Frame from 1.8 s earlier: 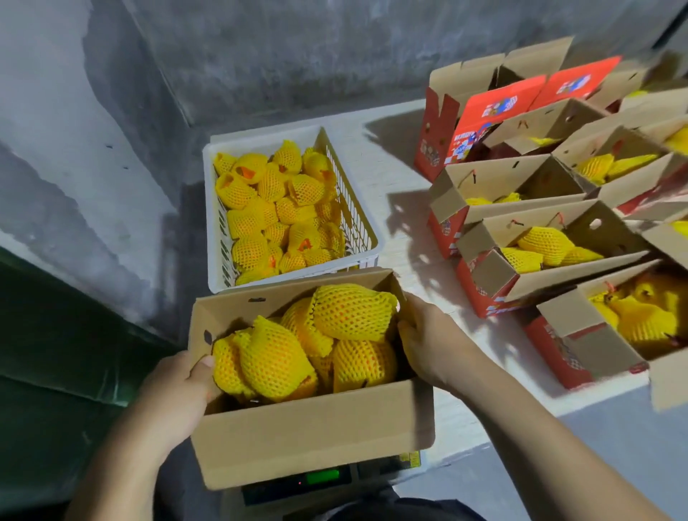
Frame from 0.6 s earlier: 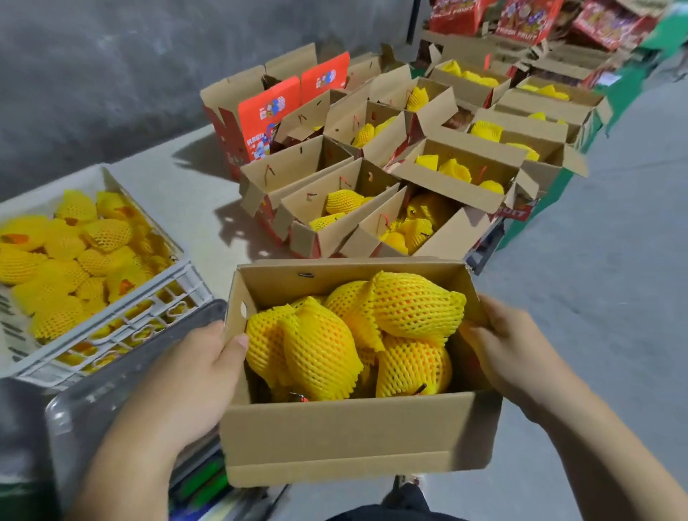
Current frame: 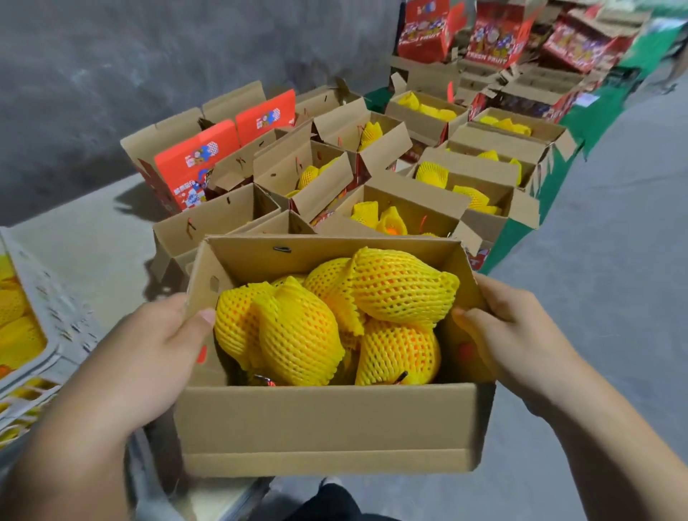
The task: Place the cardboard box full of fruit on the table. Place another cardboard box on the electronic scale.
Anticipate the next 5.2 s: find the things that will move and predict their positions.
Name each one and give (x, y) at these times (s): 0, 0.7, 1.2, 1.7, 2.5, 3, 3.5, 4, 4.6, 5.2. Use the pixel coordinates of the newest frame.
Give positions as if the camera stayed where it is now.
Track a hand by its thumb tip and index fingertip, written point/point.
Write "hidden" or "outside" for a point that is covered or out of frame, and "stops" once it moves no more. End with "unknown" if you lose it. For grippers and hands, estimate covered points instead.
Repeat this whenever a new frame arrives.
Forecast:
open cardboard fruit box: (335, 349) (418, 194) (450, 155) (438, 160) (423, 158) (423, 158) (423, 158) (423, 158) hidden hidden
open cardboard fruit box: (337, 301) (337, 301) (337, 301) (337, 306) (336, 314) (306, 353) (292, 368) (296, 364) (146, 405) outside
left hand: (207, 307)/(208, 338) (341, 128)/(337, 136) (388, 105)/(381, 115) (400, 107)/(396, 125) (289, 305)/(269, 305) (225, 359)/(227, 349) (217, 397)/(214, 384) (208, 407)/(217, 409) outside outside
right hand: (454, 302)/(434, 271) (506, 163)/(488, 147) (527, 122)/(510, 110) (510, 119)/(513, 111) (351, 245)/(332, 241) (335, 304)/(319, 265) (331, 303)/(320, 264) (332, 296)/(311, 273) (201, 303)/(168, 281) outside

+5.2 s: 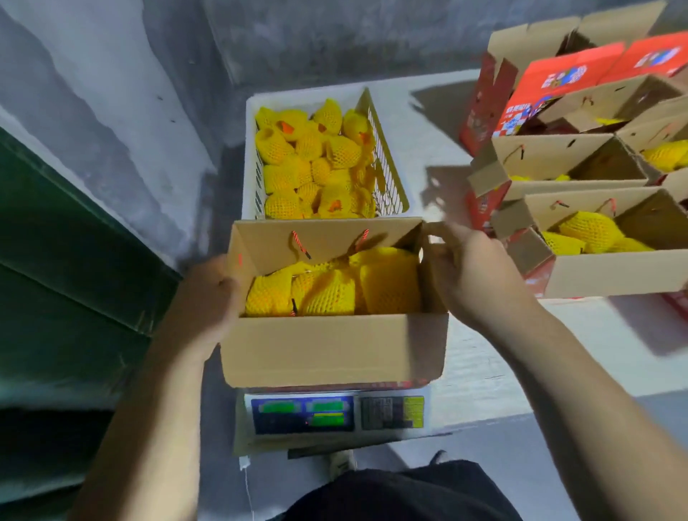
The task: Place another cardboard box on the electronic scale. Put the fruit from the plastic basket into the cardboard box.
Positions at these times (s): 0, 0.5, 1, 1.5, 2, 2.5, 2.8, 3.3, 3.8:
fruit in yellow foam net: hidden hidden hidden hidden hidden (273, 141) (273, 141) (282, 129) (291, 142)
left hand: (229, 279)/(237, 293) (173, 329)/(189, 313) (215, 458)/(235, 436) (173, 481)/(194, 453) (200, 299)/(214, 282) (299, 168)/(309, 168) (300, 181)/(295, 160) (312, 143)/(292, 115) (313, 147)/(293, 133)
right hand: (442, 255)/(410, 239) (391, 339)/(381, 303) (366, 461)/(347, 411) (336, 454)/(316, 409) (286, 314)/(271, 283) (336, 181)/(330, 170) (347, 177)/(339, 149) (338, 183)/(335, 153) (332, 150)/(352, 116)

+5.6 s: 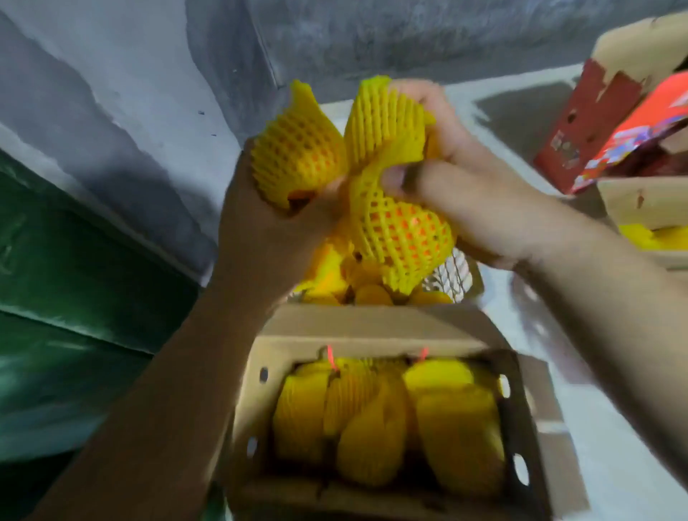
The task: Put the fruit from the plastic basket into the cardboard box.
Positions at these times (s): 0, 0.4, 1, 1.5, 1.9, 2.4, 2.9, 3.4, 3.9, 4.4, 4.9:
fruit in yellow foam net: hidden (245, 398) outside outside outside outside outside stops
fruit in yellow foam net: (387, 120) (508, 436) outside outside outside outside outside outside outside stops
fruit in yellow foam net: (403, 226) (459, 493) outside outside outside outside outside outside outside outside outside
right hand: (384, 186)/(372, 118) (475, 462)/(486, 383) outside outside outside outside outside outside/(486, 471) outside outside outside

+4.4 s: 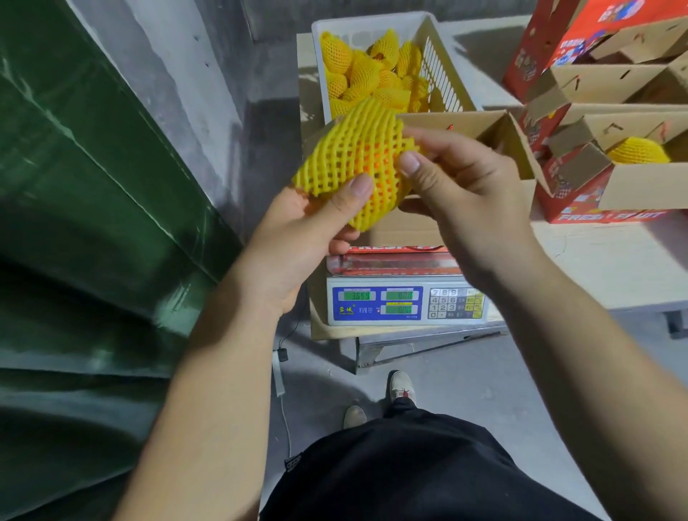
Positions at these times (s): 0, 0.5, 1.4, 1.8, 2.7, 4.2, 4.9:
fruit in yellow foam net: (355, 163) (383, 226) (419, 163) (418, 161) (406, 180) hidden hidden
left hand: (369, 174)/(363, 178) (368, 218)/(368, 219) (322, 199)/(327, 179) (317, 210)/(328, 193) (336, 163)/(345, 149) (374, 104)/(354, 80) (377, 81)/(343, 79)
right hand: (403, 168)/(394, 149) (369, 231)/(403, 196) (389, 171)/(396, 132) (405, 173)/(409, 135) (406, 196)/(391, 155) (381, 106)/(381, 92) (400, 109)/(393, 88)

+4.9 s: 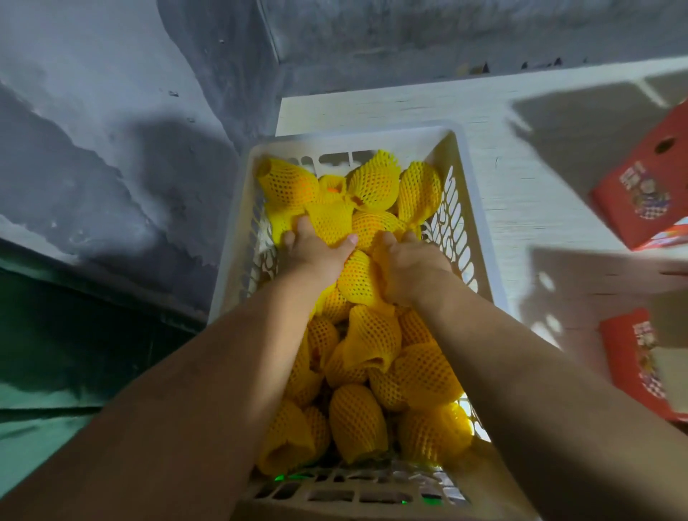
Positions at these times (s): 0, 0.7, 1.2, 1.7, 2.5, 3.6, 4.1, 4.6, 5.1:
fruit in yellow foam net: (328, 223) (336, 251) (337, 257) (349, 273) outside hidden hidden outside outside
fruit in yellow foam net: (365, 279) (374, 294) (376, 298) (389, 398) outside hidden hidden hidden outside
left hand: (355, 237)/(304, 219) (354, 262)/(312, 244) (348, 276)/(312, 257) (376, 263)/(352, 262) unknown
right hand: (392, 285)/(386, 239) (354, 250)/(383, 228) (377, 266)/(415, 239) (319, 336)/(370, 269) unknown

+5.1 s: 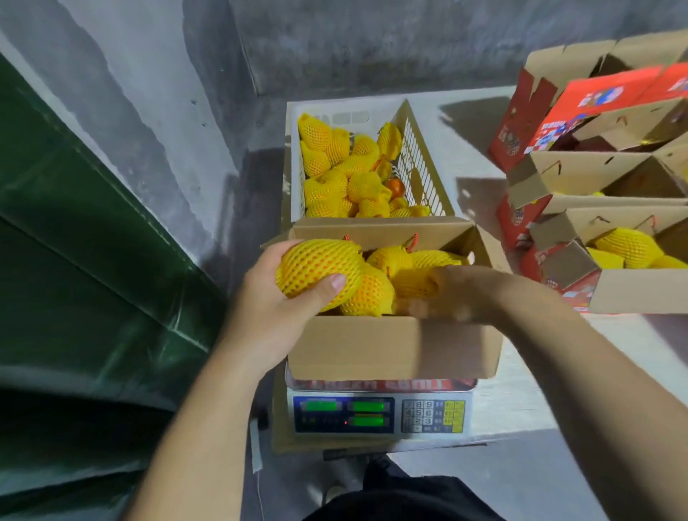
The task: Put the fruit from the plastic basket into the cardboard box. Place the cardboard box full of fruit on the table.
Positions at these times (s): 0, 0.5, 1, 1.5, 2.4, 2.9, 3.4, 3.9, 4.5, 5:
open cardboard fruit box: (392, 303) (392, 303) (392, 303) (392, 303) (392, 303) (396, 285) (387, 305) (423, 342) (676, 361) outside
fruit in yellow foam net: (320, 273) (384, 244) (422, 294) stops
fruit in yellow foam net: (419, 283) (477, 206) (421, 220) (348, 281) (398, 210) (403, 208) (403, 208) (403, 208) hidden hidden
left hand: (338, 272)/(309, 233) (414, 217)/(385, 185) (404, 224)/(392, 195) (315, 321)/(333, 314) (355, 245)/(344, 223) (310, 262)/(295, 227) (295, 274)/(315, 237) (325, 299)/(335, 254) (580, 277)/(594, 216) (677, 336)/(685, 298)
right hand: (395, 309)/(420, 284) (485, 205)/(466, 178) (408, 206)/(404, 188) (316, 289)/(323, 273) (377, 202)/(381, 174) (433, 209)/(441, 176) (477, 274)/(473, 222) (562, 343)/(549, 319) outside outside

